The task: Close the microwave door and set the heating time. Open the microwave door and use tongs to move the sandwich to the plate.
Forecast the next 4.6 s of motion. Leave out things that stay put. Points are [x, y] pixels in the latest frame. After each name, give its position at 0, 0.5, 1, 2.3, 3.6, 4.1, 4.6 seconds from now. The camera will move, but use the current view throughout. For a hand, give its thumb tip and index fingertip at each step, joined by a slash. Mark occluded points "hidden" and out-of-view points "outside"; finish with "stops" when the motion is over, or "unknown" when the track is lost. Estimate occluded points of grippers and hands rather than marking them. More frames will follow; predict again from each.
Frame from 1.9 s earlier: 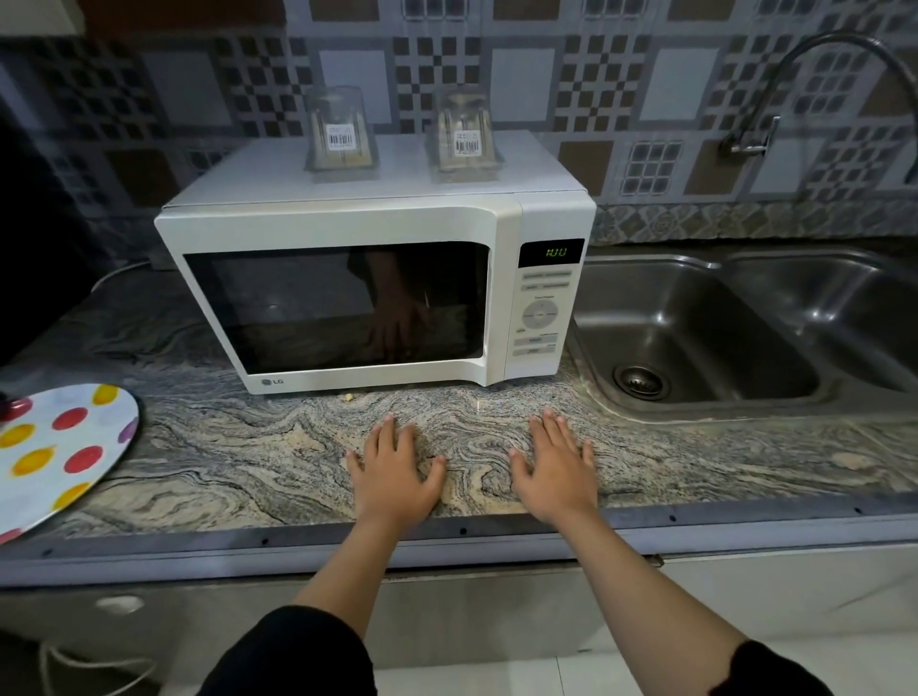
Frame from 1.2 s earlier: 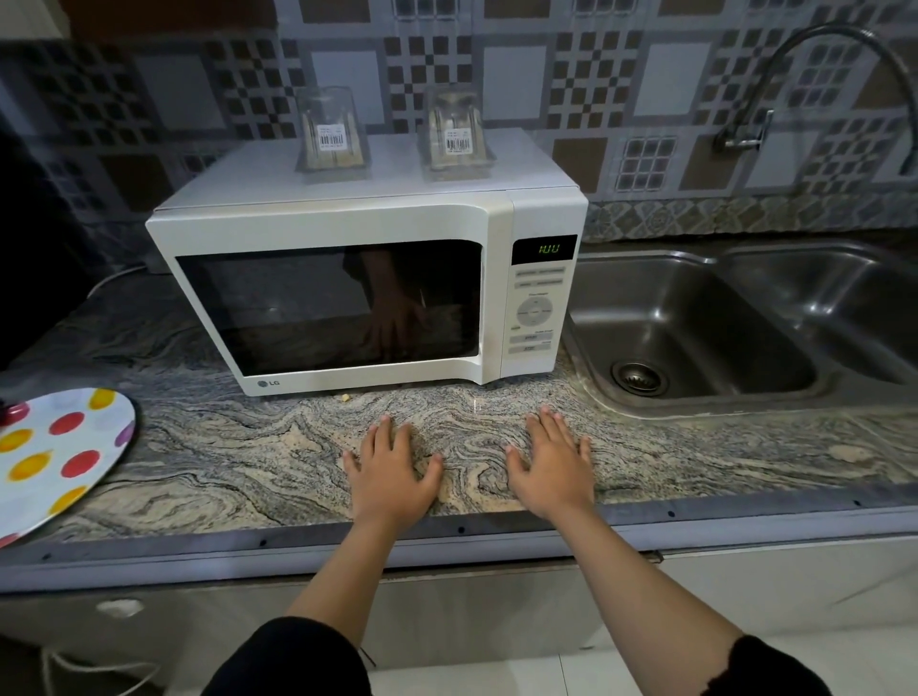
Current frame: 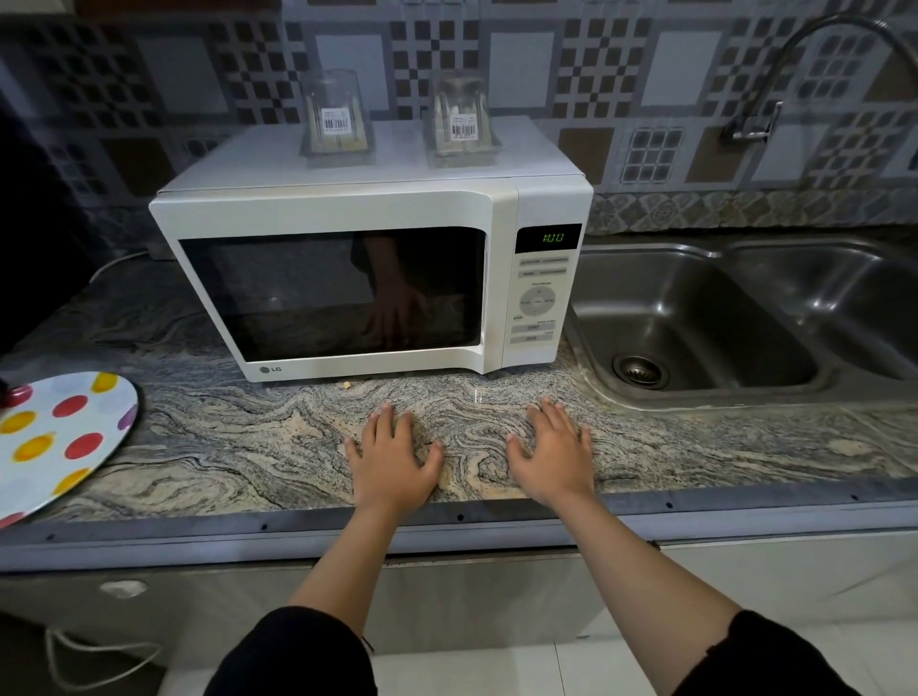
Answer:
left hand: [439, 437]/[410, 408] [439, 437]/[410, 408] [439, 438]/[411, 408] [491, 306]/[461, 237] [498, 243]/[489, 184] [490, 243]/[486, 257] [490, 244]/[489, 266]
right hand: [509, 432]/[530, 402] [510, 431]/[529, 401] [510, 432]/[528, 403] [547, 356]/[571, 331] [539, 230]/[550, 137] [530, 220]/[529, 158] [534, 225]/[532, 156]

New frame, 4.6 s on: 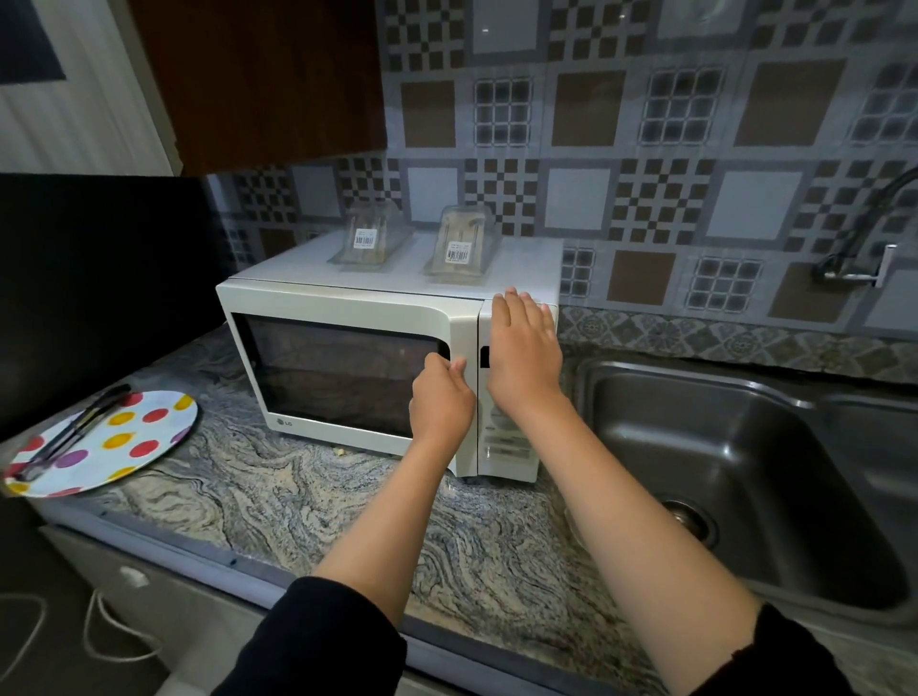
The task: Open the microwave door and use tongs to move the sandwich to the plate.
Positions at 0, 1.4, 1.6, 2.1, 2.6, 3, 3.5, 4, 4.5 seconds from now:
white microwave door with dark window: [344, 372] [252, 403] [205, 424] [118, 436] [98, 430] [80, 419] [51, 429] [65, 436] [65, 436]
left hand: [456, 355]/[454, 374] [243, 499]/[236, 386] [124, 542]/[84, 410] outside outside outside outside outside [50, 432]/[40, 432]
right hand: [500, 345]/[504, 284] [243, 448]/[251, 430] [109, 474]/[126, 457] outside outside outside outside outside [76, 474]/[126, 460]

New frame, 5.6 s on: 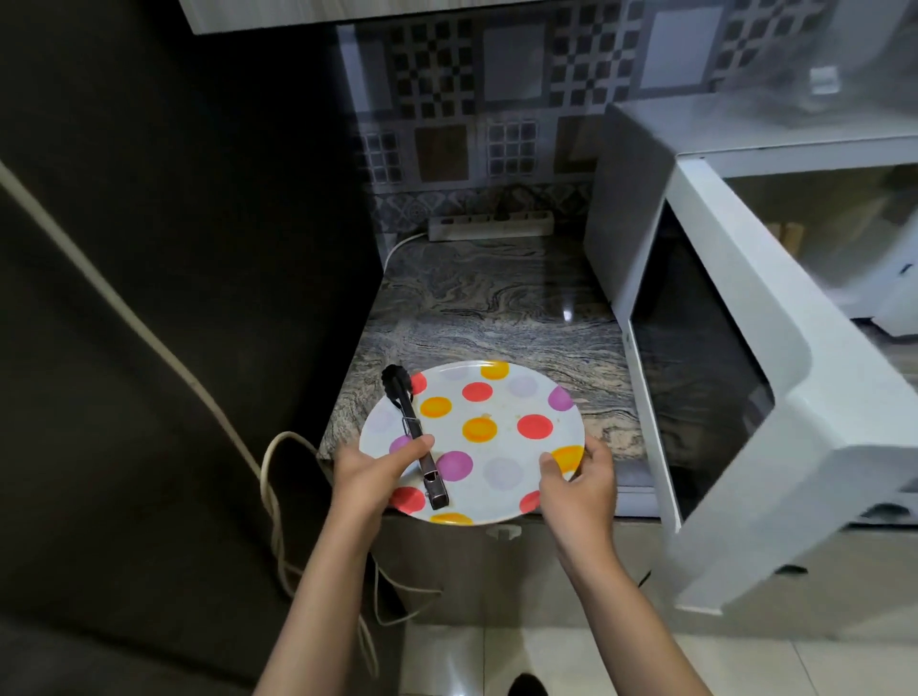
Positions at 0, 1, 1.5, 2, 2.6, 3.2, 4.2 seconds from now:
polka-dot plate: [473, 439] outside outside outside outside [865, 419] [880, 406]
metal tongs: [415, 435] outside outside outside [836, 472] [807, 415] [829, 376]
left hand: [431, 444]/[408, 434] outside outside outside [914, 492]/[804, 476] [876, 419]/[754, 433] [782, 384]/[747, 387]
right hand: [542, 457]/[564, 435] outside outside outside outside outside [869, 408]/[891, 415]

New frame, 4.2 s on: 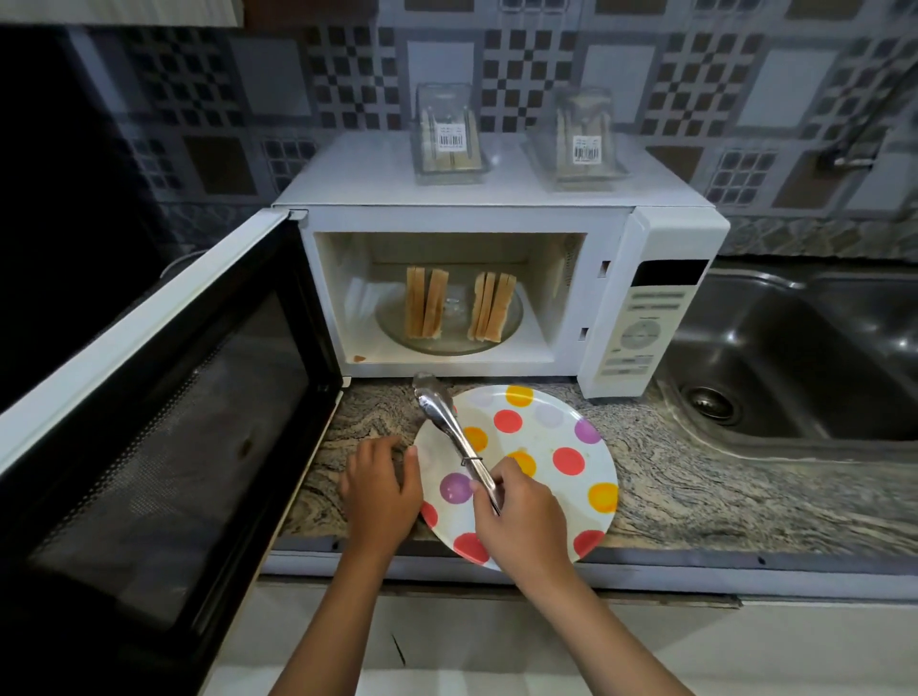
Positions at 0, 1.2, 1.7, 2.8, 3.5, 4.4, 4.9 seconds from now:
metal tongs: [459, 442] [506, 419] [505, 353] [509, 333] [574, 489] [572, 446] [448, 372]
white bread sandwich: [491, 307] [491, 307] [491, 307] [507, 310] [567, 451] [558, 456] [558, 456]
left hand: [415, 449]/[405, 447] [461, 505]/[419, 423] [455, 527]/[426, 441] [454, 525]/[424, 441] [454, 524]/[424, 439] [454, 531]/[419, 437] [455, 530]/[418, 434]
right hand: [477, 481]/[491, 490] [504, 455]/[515, 465] [494, 374]/[524, 384] [519, 349]/[532, 356] [586, 526]/[598, 519] [564, 483]/[622, 465] [432, 399]/[470, 399]

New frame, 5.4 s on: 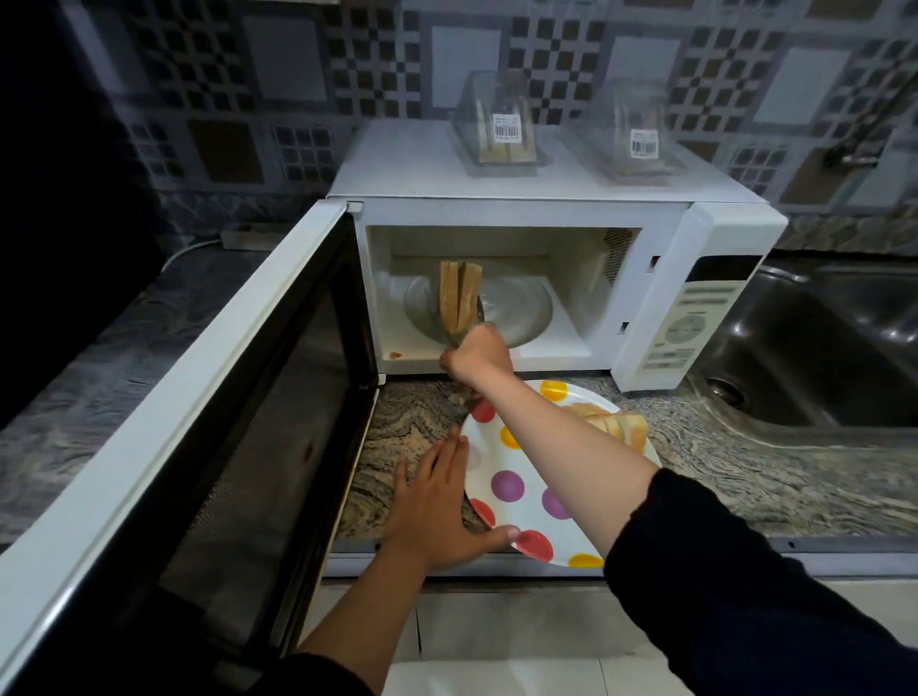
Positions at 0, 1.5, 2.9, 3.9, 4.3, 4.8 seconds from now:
metal tongs: [462, 330] [581, 522] [589, 456] [565, 500] [531, 479] [544, 505]
white bread sandwich: [459, 296] [563, 464] [570, 467] stops
left hand: [516, 527]/[463, 431] [518, 529]/[463, 432] [517, 526]/[464, 433] [550, 434]/[551, 451] [504, 420]/[508, 431] [528, 449]/[530, 462]
right hand: [445, 354]/[471, 341] [590, 563]/[604, 554] [595, 508]/[600, 491] [577, 522]/[567, 539] [599, 557]/[594, 553] [557, 536]/[565, 523]

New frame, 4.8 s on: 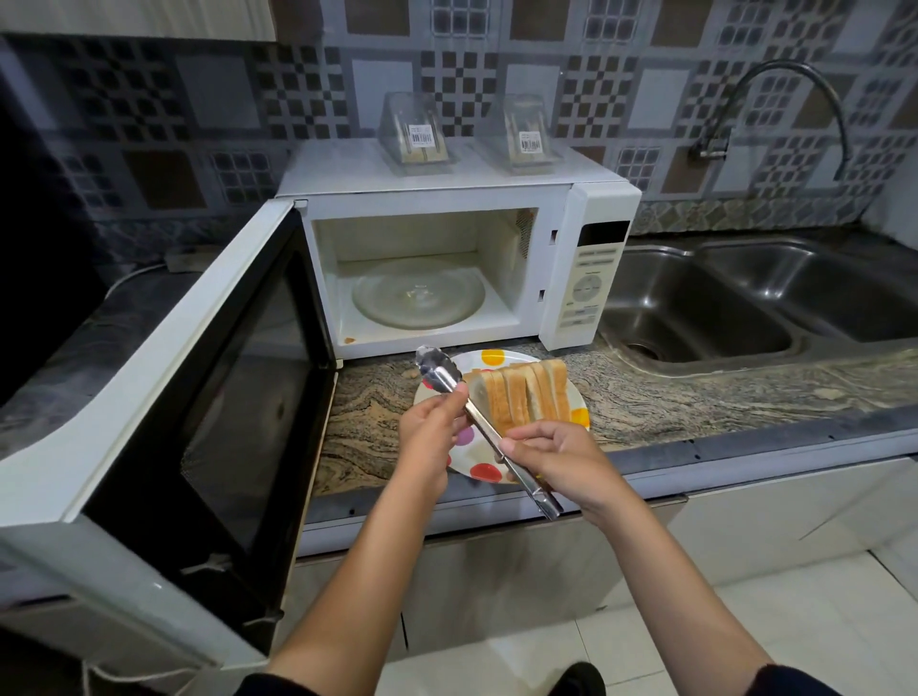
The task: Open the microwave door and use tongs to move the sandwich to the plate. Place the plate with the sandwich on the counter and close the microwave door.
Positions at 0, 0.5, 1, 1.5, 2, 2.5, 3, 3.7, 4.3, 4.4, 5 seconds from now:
polka-dot plate: [501, 415] [501, 415] [501, 415] [501, 415] [501, 415] [501, 415] [521, 418] [553, 476] outside outside outside
metal tongs: [486, 431] [480, 419] [463, 415] [452, 407] [469, 424] [469, 424] [489, 433] [521, 510] outside outside outside
white bread sandwich: [546, 393] [546, 393] [546, 393] [546, 393] [546, 393] [546, 393] [562, 397] [604, 448] outside outside outside
white bread sandwich: [505, 399] [505, 399] [505, 399] [505, 399] [505, 399] [505, 399] [531, 410] [572, 477] outside outside outside
left hand: [467, 384]/[471, 398] [469, 384]/[472, 401] [426, 423]/[413, 412] [423, 423]/[415, 416] [423, 427]/[414, 417] [424, 427]/[411, 422] [440, 449]/[446, 462] [453, 527]/[453, 529] outside outside unknown
right hand: [497, 445]/[504, 439] [483, 415]/[487, 420] [476, 447]/[466, 421] [468, 438]/[465, 438] [539, 412]/[531, 402] [587, 397]/[579, 393] [589, 400]/[584, 402] [625, 441]/[613, 443] outside outside outside

